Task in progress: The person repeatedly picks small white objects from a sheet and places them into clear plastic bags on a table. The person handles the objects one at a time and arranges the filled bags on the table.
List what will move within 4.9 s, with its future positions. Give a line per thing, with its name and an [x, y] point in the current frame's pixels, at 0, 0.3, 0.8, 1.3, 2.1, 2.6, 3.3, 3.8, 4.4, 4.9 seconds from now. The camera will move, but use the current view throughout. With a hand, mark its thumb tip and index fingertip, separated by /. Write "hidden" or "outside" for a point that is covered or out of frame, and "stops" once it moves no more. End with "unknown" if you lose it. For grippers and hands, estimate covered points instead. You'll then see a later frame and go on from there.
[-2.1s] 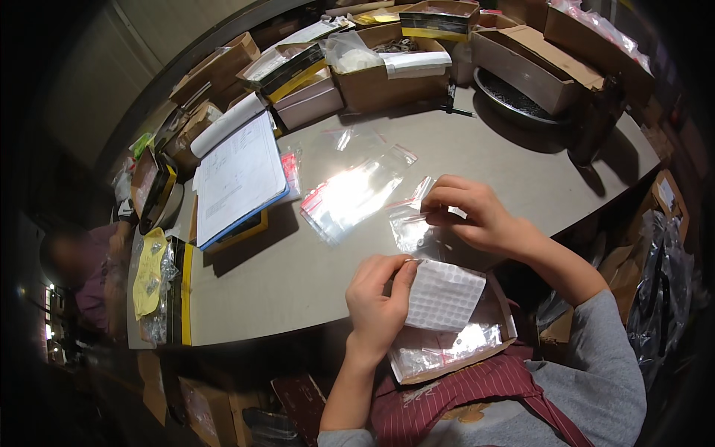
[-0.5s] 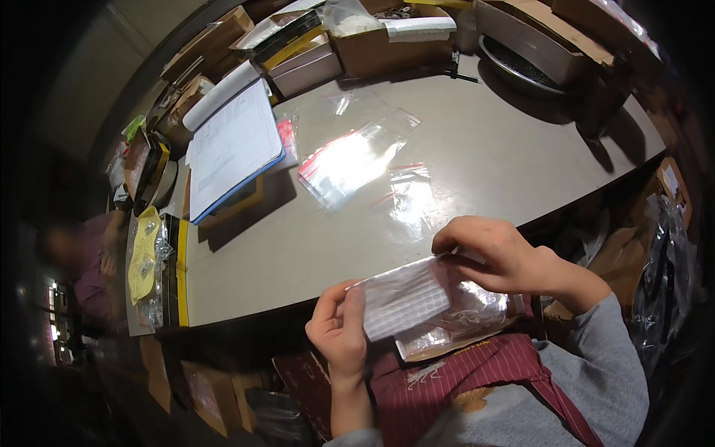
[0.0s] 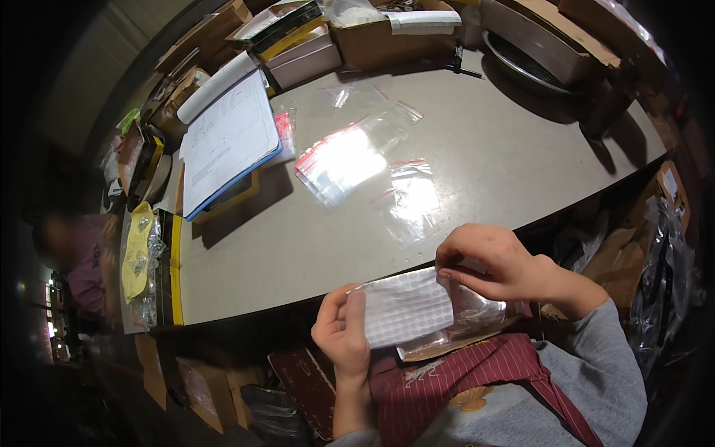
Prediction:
white sheet of round stickers: [404, 306] [400, 310] [390, 308] [446, 294] [440, 312] [441, 320] [438, 309] [418, 319] [347, 331] [426, 307]
small clear zip bag: [414, 188] [414, 188] [419, 192] [426, 196] [449, 243] [449, 278] hidden hidden hidden hidden
small clear zip bag: [407, 216] [407, 216] [407, 216] [407, 216] [407, 216] [407, 216] [407, 216] [440, 222] [473, 292] hidden
left hand: [356, 291]/[357, 287] [347, 292]/[350, 287] [343, 298]/[349, 290] [433, 274]/[433, 261] [427, 283]/[425, 279] [421, 300]/[421, 298] [411, 285]/[407, 277] [359, 298]/[365, 291] [280, 318]/[293, 311] [383, 288]/[387, 279]
right hand: [458, 277]/[444, 259] [450, 276]/[440, 269] [419, 204]/[409, 174] [454, 222]/[437, 201] [467, 266]/[452, 250] [467, 262]/[454, 245] [452, 283]/[437, 262] [456, 219]/[455, 209] [492, 291]/[472, 275] [444, 283]/[415, 261]

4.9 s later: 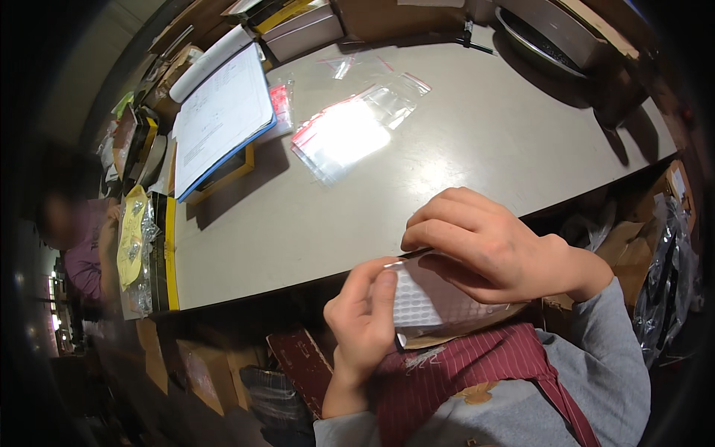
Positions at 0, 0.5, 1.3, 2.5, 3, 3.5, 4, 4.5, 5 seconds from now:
white sheet of round stickers: [430, 296] [299, 349] [321, 338] [437, 255] [436, 234] [439, 239] [438, 236] [376, 263] [391, 260]
small clear zip bag: [400, 98] [400, 98] [400, 98] [400, 98] [400, 98] [417, 111] [405, 110] [454, 207] hidden
left hand: [384, 274]/[389, 263] [243, 326]/[248, 320] [255, 328]/[264, 317] [399, 214]/[396, 215] [382, 192]/[389, 192] [395, 200]/[399, 199] [388, 202]/[391, 199] [299, 228]/[315, 223] [312, 258]/[322, 246]
right hand: [450, 271]/[420, 247] [413, 273]/[376, 271] [482, 309]/[426, 295] [420, 214]/[414, 194] [418, 160]/[411, 144] [438, 95]/[450, 83] [399, 105]/[394, 84] [477, 223]/[450, 207] [456, 237]/[445, 207]

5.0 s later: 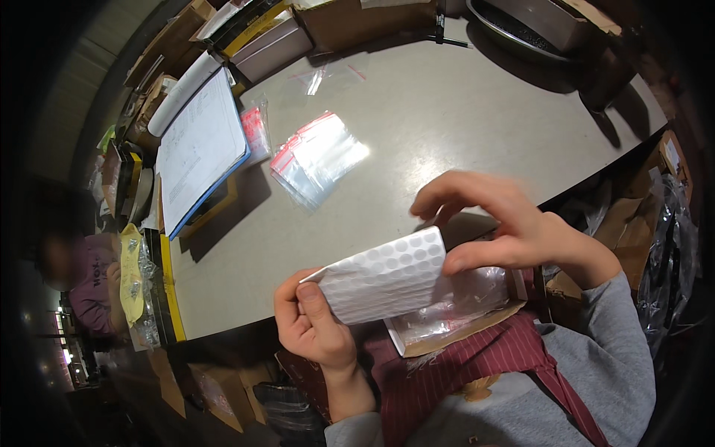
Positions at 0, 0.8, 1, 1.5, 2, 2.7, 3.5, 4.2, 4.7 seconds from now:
white sheet of round stickers: [380, 279] [422, 270] [420, 281] [391, 259] [380, 245] [384, 243] [428, 286] [430, 285] [427, 291]
small clear zip bag: hidden hidden hidden hidden hidden [369, 144] [420, 196] stops
left hand: [300, 286]/[310, 272] [383, 273]/[374, 249] [370, 259]/[367, 255] [355, 232]/[348, 229] [348, 228]/[344, 226] [341, 231]/[337, 227] [417, 248]/[409, 238] [412, 249]/[409, 228] [410, 262]/[404, 253]
right hand: [442, 253]/[429, 221] [440, 237]/[427, 228] [437, 239]/[424, 230] [415, 214]/[390, 200] [337, 110]/[340, 106] [358, 127]/[373, 101] [351, 132]/[358, 119] [347, 116]/[371, 104] [420, 123]/[381, 92]

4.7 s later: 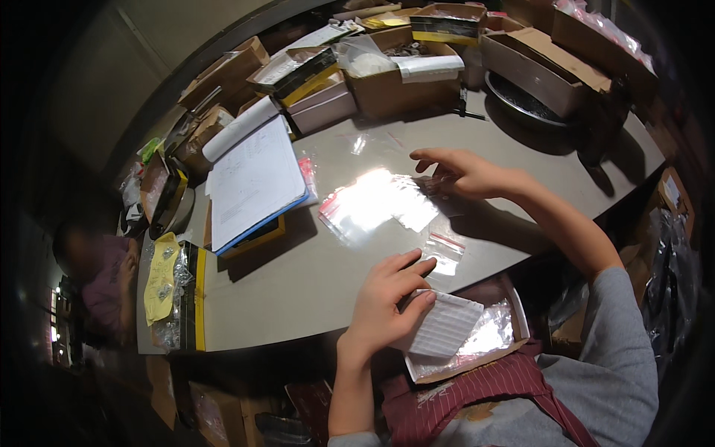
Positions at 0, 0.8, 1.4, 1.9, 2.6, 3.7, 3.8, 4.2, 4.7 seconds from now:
white sheet of round stickers: [444, 323] [441, 326] [424, 300] [421, 285] [411, 310] [417, 297] [415, 296] [419, 298] [420, 318]
small clear zip bag: hidden hidden hidden hidden [432, 183] [444, 178] [440, 179] [444, 198] [493, 297]
left hand: [431, 298]/[426, 291] [407, 312]/[403, 308] [388, 276]/[387, 276] [384, 270]/[382, 272] [359, 292]/[360, 294] [372, 286]/[371, 284] [373, 285]/[371, 284] [378, 286]/[375, 285] [375, 303]/[375, 294]
right hand: [444, 186]/[414, 158] [480, 302]/[465, 280] [456, 266]/[451, 259] [423, 189]/[430, 170] [489, 273]/[485, 265] [440, 164]/[446, 158] [433, 167]/[438, 157] [445, 189]/[445, 183] [491, 286]/[490, 276]

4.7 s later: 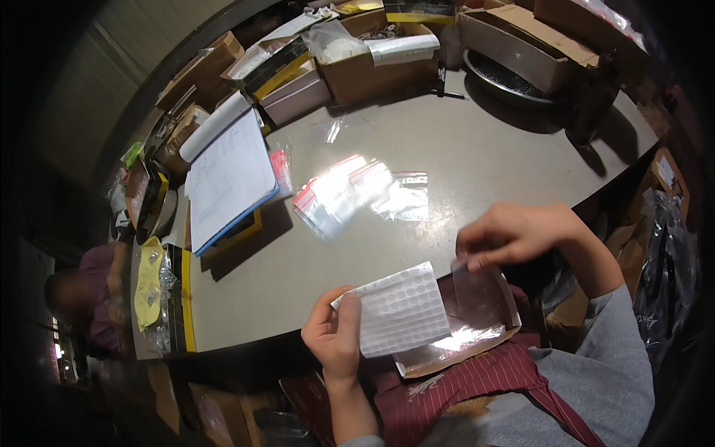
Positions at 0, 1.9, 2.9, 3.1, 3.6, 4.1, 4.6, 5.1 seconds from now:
white sheet of round stickers: [399, 310] [410, 298] [405, 286] [406, 289] [403, 295] [399, 313] [420, 306] [429, 331]
small clear zip bag: hidden hidden [395, 189] [391, 188] [418, 197] [427, 211] stops
left hand: [351, 296]/[351, 287] [377, 287]/[375, 280] [366, 271]/[368, 267] [366, 268]/[368, 266] [364, 283]/[364, 277] [352, 294]/[353, 287] [388, 299]/[389, 289] [399, 310]/[400, 300]
right hand: [471, 274]/[472, 262] [432, 272]/[399, 257] [390, 174]/[400, 155] [393, 175]/[404, 165] [428, 180]/[439, 175] [440, 197]/[442, 201] [434, 219]/[442, 220] [456, 240]/[458, 233]

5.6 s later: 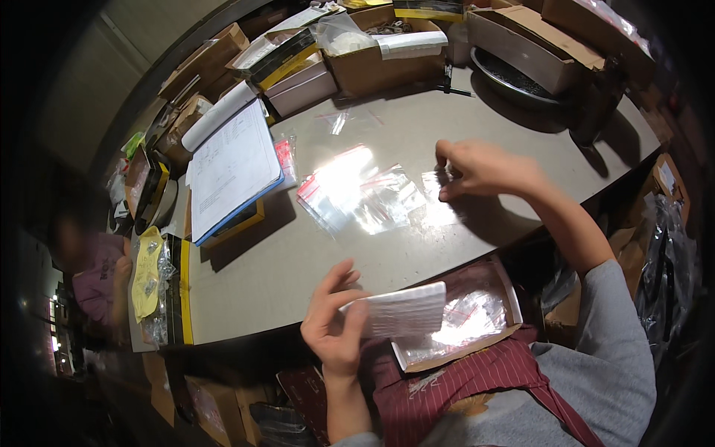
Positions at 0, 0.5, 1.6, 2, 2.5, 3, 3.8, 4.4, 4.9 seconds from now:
white sheet of round stickers: [402, 312] [402, 308] [399, 288] [407, 305] [439, 301] [438, 303] [461, 301] [470, 297] [383, 318]
small clear zip bag: hidden hidden [327, 238] [327, 238] [337, 268] [344, 260] [400, 247] [427, 233] [476, 285]
small clear zip bag: hidden hidden [383, 200] [384, 195] [395, 182] [388, 184] [420, 172] [435, 188] [476, 285]
left hand: [363, 305]/[364, 292] [365, 303]/[368, 294] [358, 281]/[361, 277] [365, 283]/[363, 269] [412, 294]/[405, 287] [411, 288]/[403, 287] [441, 289]/[434, 284] [454, 285]/[450, 282] [320, 322]/[332, 314]
right hand: [446, 194]/[448, 168] [440, 274]/[427, 249] [417, 241]/[403, 231] [398, 185]/[402, 175] [376, 247]/[369, 237] [393, 174]/[407, 163] [419, 161]/[421, 156] [430, 166]/[423, 173] [476, 277]/[454, 259]

